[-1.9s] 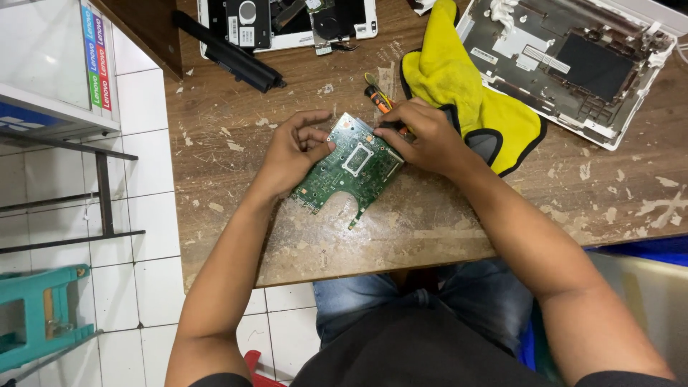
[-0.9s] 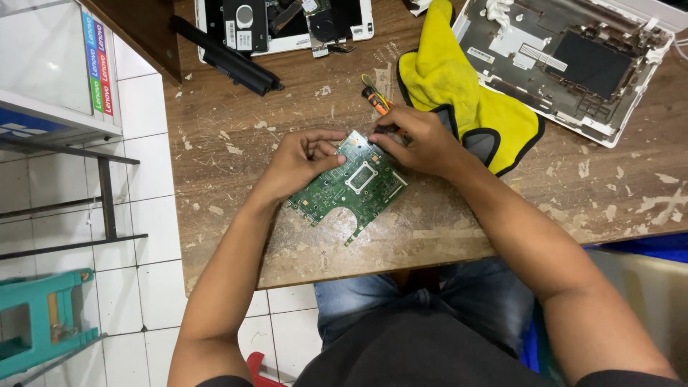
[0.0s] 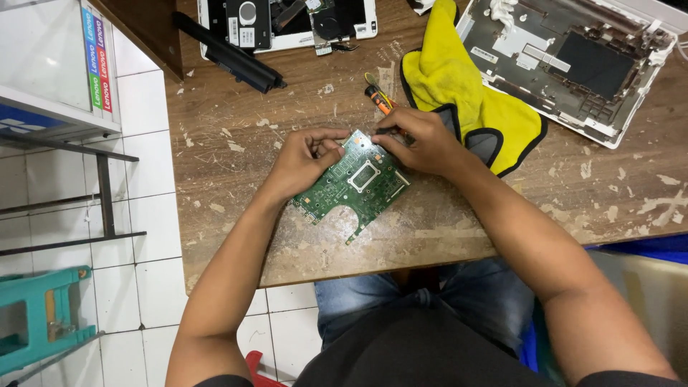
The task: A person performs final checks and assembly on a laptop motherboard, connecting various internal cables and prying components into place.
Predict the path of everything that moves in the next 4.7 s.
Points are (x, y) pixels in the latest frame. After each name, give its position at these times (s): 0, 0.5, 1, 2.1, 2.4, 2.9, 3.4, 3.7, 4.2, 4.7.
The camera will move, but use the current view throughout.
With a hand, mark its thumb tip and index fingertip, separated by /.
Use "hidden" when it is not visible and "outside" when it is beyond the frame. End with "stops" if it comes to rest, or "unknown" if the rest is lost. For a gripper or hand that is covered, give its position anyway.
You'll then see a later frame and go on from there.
small black screwdriver: (389, 131) hidden hidden hidden hidden hidden hidden (389, 122) (392, 123) (397, 120)
left hand: (343, 156)/(348, 135) (337, 156)/(348, 134) (336, 150)/(345, 127) (354, 146)/(361, 132) (371, 138)/(371, 132) (365, 139)/(367, 129) (361, 135)/(361, 125) (358, 136)/(360, 126) (358, 137)/(359, 127) (354, 144)/(354, 130)
right hand: (374, 135)/(376, 130) (369, 135)/(373, 130) (373, 136)/(371, 132) (369, 135)/(369, 128) (377, 126)/(380, 117) (377, 130)/(379, 124) (374, 125)/(374, 121) (374, 126)/(374, 122) (377, 131)/(380, 129) (381, 125)/(386, 127)

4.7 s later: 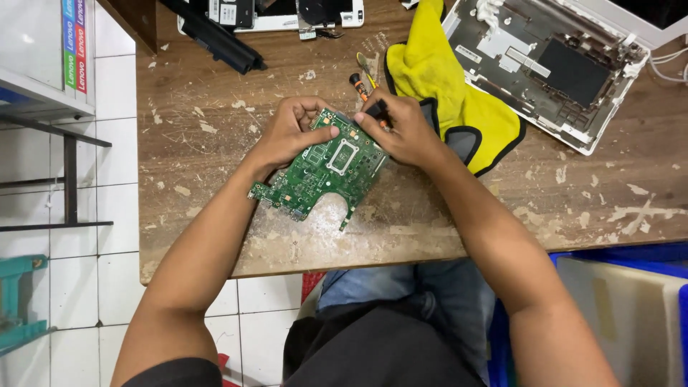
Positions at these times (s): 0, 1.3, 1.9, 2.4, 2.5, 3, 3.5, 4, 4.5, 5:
left hand: (330, 132)/(331, 119) (345, 140)/(345, 131) (349, 140)/(351, 129) (325, 120)/(343, 120) (323, 122)/(345, 117) (333, 121)/(352, 113) (332, 126)/(352, 112) (334, 131)/(350, 112) (334, 135)/(349, 113) (331, 138)/(347, 113)
right hand: (358, 115)/(363, 118) (364, 130)/(368, 130) (354, 117)/(355, 114) (363, 116)/(363, 116) (361, 112)/(360, 114) stops

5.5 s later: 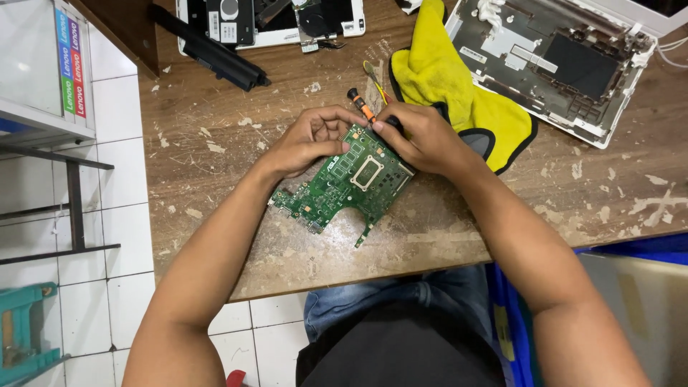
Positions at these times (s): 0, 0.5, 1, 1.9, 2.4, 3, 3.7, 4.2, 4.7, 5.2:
left hand: (345, 151)/(360, 124) (348, 150)/(362, 120) (349, 151)/(364, 122) (331, 152)/(359, 124) (327, 151)/(358, 123) (331, 151)/(363, 121) stops
right hand: (377, 122)/(373, 127) (376, 123)/(372, 124) (361, 132)/(356, 131) (371, 123)/(368, 125) (371, 125)/(370, 128) (372, 122)/(371, 131) (373, 117)/(371, 124) (373, 119)/(373, 124) (378, 121)/(375, 129) (380, 117)/(374, 122)

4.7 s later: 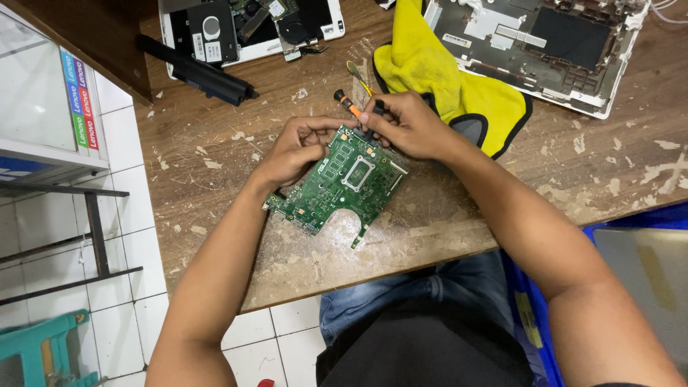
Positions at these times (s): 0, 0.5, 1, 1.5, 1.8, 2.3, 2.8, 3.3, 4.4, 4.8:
left hand: (325, 154)/(350, 122) (324, 152)/(349, 121) (322, 151)/(345, 120) (323, 151)/(345, 122) (322, 151)/(344, 121) (323, 154)/(348, 122) (322, 148)/(344, 119) (319, 140)/(341, 120) (342, 147)/(349, 119) (340, 148)/(346, 121)
right hand: (365, 119)/(364, 128) (367, 115)/(362, 121) (366, 108)/(363, 116) (371, 117)/(369, 127) (370, 110)/(369, 119) (366, 112)/(363, 121) (372, 109)/(371, 119) (369, 108)/(366, 117) (373, 104)/(359, 86) (366, 110)/(363, 120)

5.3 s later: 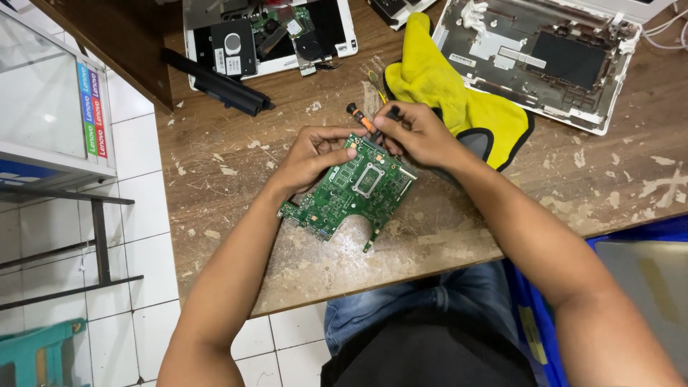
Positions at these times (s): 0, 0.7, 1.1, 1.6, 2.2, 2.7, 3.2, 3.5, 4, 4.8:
right hand: (379, 121)/(375, 130) (382, 118)/(376, 126) (387, 114)/(379, 118) (390, 110)/(382, 117) (377, 121)/(370, 125) (376, 127)/(370, 128) (380, 134)/(378, 140) (378, 135)/(373, 137) (377, 133)/(374, 136) (384, 120)/(378, 124)

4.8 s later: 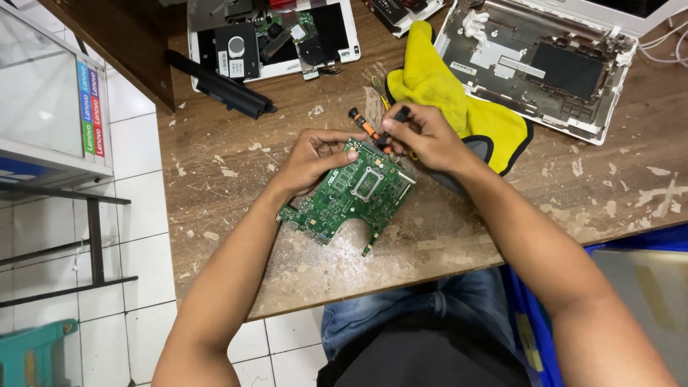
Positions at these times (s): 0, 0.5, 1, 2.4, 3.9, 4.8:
small black screwdriver: (394, 123) (387, 135) (394, 119) (389, 124) stops
right hand: (387, 125)/(380, 128) (383, 128)/(372, 96) (389, 119)/(381, 119) (380, 129)/(374, 134) (379, 130)/(374, 137) (375, 131)/(368, 134)

